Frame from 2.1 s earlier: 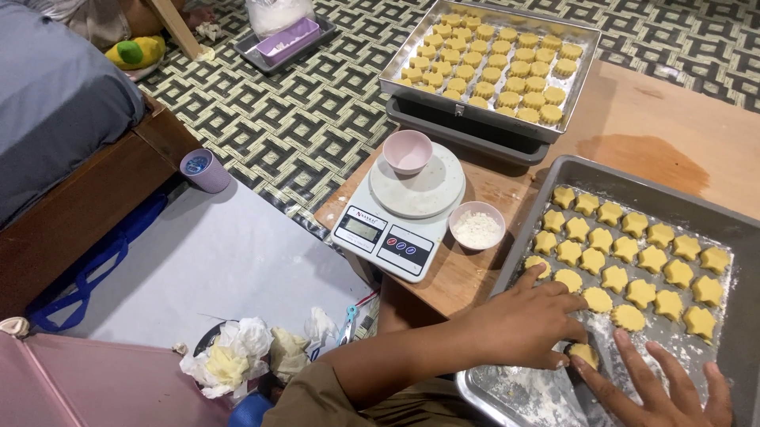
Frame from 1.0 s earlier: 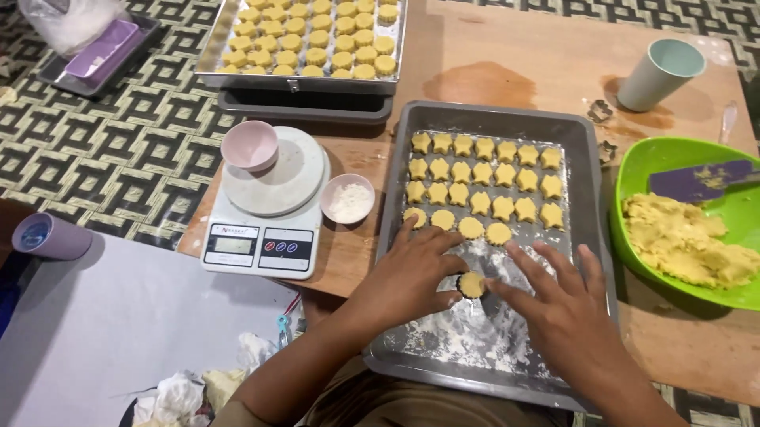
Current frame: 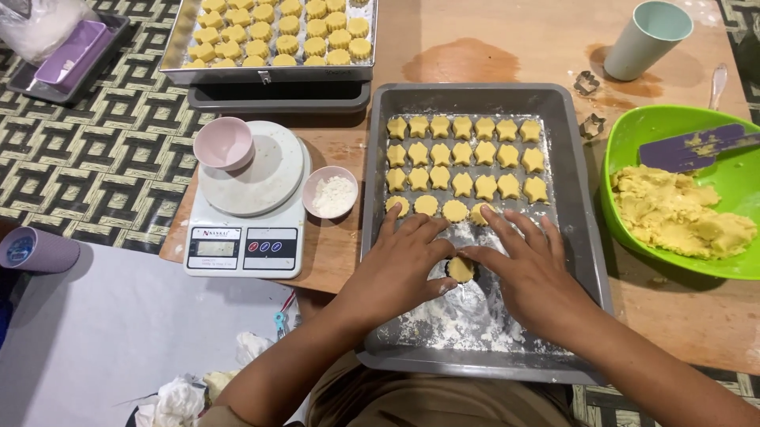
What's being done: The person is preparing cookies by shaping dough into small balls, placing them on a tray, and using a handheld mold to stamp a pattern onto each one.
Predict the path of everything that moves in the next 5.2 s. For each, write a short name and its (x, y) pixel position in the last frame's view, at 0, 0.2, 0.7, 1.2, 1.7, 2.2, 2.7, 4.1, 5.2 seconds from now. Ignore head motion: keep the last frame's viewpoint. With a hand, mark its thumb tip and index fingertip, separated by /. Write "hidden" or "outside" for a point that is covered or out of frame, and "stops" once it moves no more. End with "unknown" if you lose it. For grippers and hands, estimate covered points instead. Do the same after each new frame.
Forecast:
left hand: (452, 285)/(452, 252) (451, 284)/(451, 254) (453, 289)/(459, 257) (449, 292)/(455, 258) (449, 292)/(453, 259) (437, 270)/(457, 235) (429, 264)/(454, 235) (432, 264)/(455, 237) (265, 300)/(240, 228)
right hand: (519, 277)/(466, 255) (520, 275)/(466, 252) (520, 285)/(464, 260) (535, 249)/(514, 227) (525, 259)/(502, 241) (494, 283)/(480, 234) (472, 324)/(454, 264) (474, 322)/(459, 260) (476, 314)/(461, 256)

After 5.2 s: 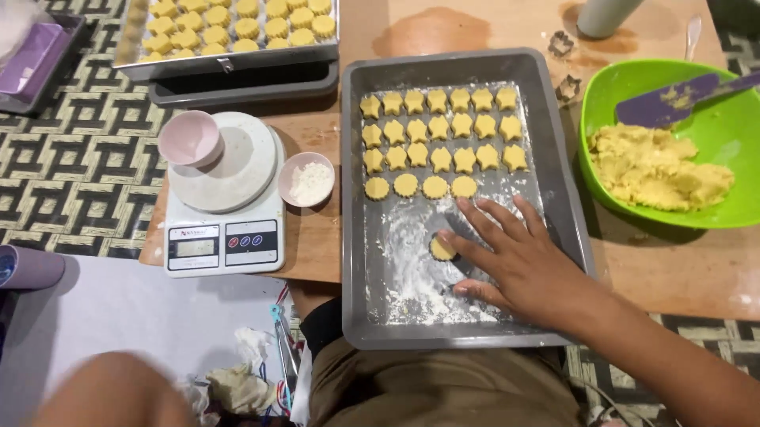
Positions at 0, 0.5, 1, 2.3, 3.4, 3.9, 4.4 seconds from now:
right hand: (460, 289)/(440, 233) (460, 289)/(443, 233) (459, 288)/(441, 229) (461, 296)/(445, 236) (457, 308)/(432, 258) (459, 300)/(440, 243) (458, 305)/(441, 249)

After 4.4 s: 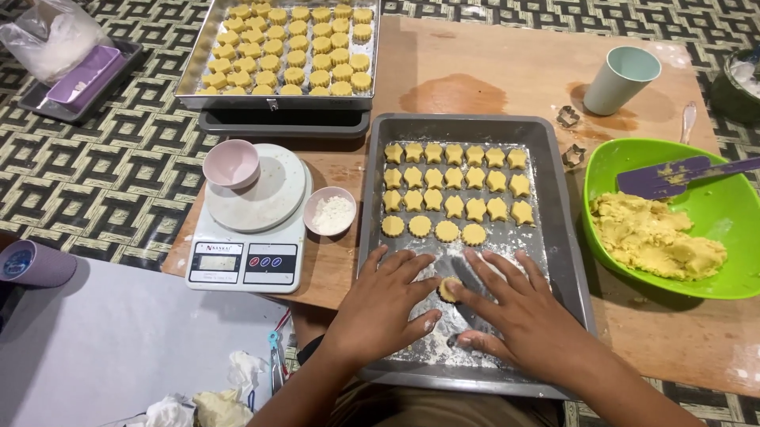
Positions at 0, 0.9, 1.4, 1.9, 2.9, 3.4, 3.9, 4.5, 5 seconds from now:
right hand: (462, 342)/(450, 284) (460, 342)/(445, 283) (460, 339)/(449, 274) (460, 344)/(443, 281) (462, 343)/(452, 274) (461, 354)/(437, 294) (460, 348)/(439, 288) (462, 340)/(448, 278) (461, 344)/(443, 285)

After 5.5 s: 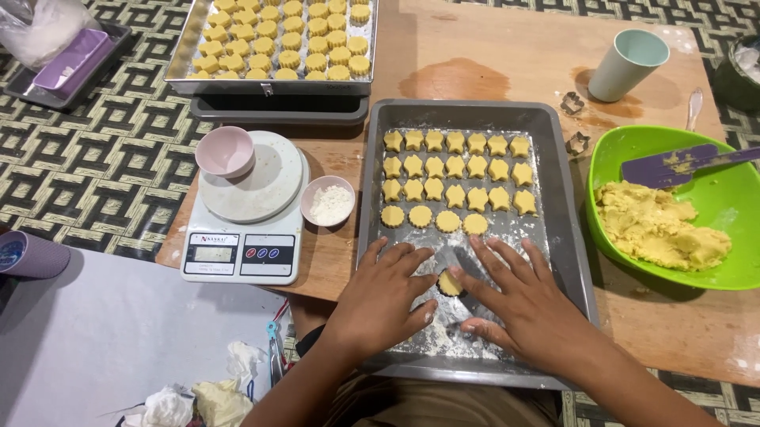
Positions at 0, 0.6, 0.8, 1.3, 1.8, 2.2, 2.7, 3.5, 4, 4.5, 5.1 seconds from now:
round fluted cookie cutter filled with dough: (450, 283) (450, 283) (450, 283) (450, 286) (445, 286) (448, 285) (448, 293) (445, 269) (432, 269) (415, 255) (413, 250)
left hand: (436, 304)/(435, 280) (437, 310)/(439, 284) (436, 308)/(439, 282) (434, 308)/(437, 280) (437, 308)/(439, 280) (436, 301)/(438, 279) (428, 290)/(435, 273) (429, 288)/(425, 242) (434, 293)/(430, 254) (426, 278)/(413, 248) (424, 270)/(409, 233)
right hand: (465, 329)/(452, 268) (480, 316)/(463, 257) (475, 297)/(467, 241) (461, 306)/(451, 266) (452, 304)/(441, 271) (448, 305)/(440, 270) (450, 318)/(446, 291) (470, 255)/(434, 240) (465, 258)/(427, 236) (454, 269)/(429, 240) (456, 288)/(438, 245)

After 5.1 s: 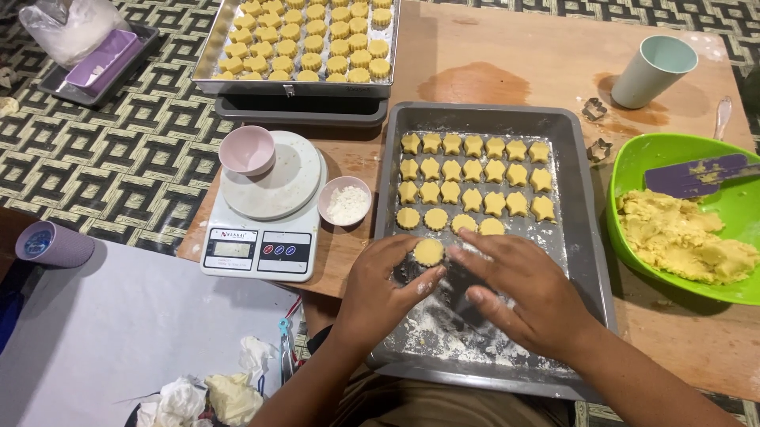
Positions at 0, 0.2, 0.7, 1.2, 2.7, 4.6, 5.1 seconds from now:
round fluted cookie cutter filled with dough: (429, 253) (443, 265) (449, 274) (436, 264) (448, 288) (450, 294) (453, 294)
left hand: (439, 273)/(425, 236) (447, 287)/(445, 240) (451, 295)/(453, 248) (445, 285)/(435, 245) (456, 309)/(449, 271) (454, 315)/(449, 280) (455, 316)/(454, 279)
right hand: (471, 293)/(455, 249) (478, 261)/(460, 243) (468, 264)/(446, 275) (458, 292)/(447, 241) (470, 281)/(455, 269) unknown

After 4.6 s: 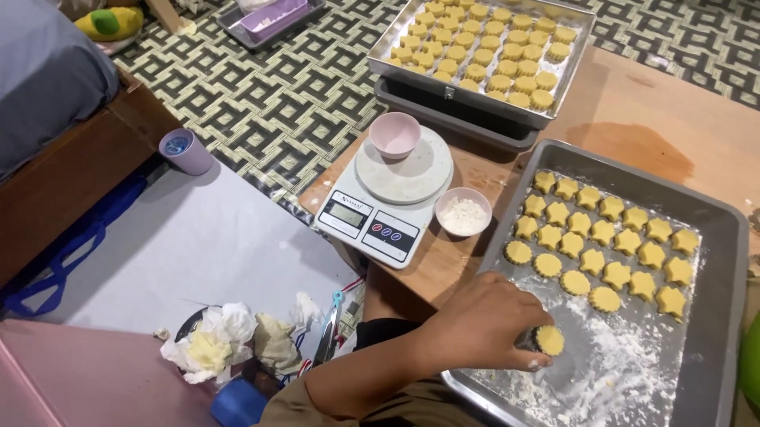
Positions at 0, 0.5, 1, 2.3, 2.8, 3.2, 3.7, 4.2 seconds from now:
round fluted cookie cutter filled with dough: (547, 340) (550, 342) (548, 337) (552, 322) (555, 325) (554, 327) (551, 315) (551, 316)
left hand: (550, 363)/(547, 327) (551, 364)/(552, 328) (552, 360)/(551, 325) (547, 341)/(567, 302) (546, 343)/(570, 304) (545, 345)/(569, 306) (542, 334)/(565, 292) (546, 335)/(567, 293)

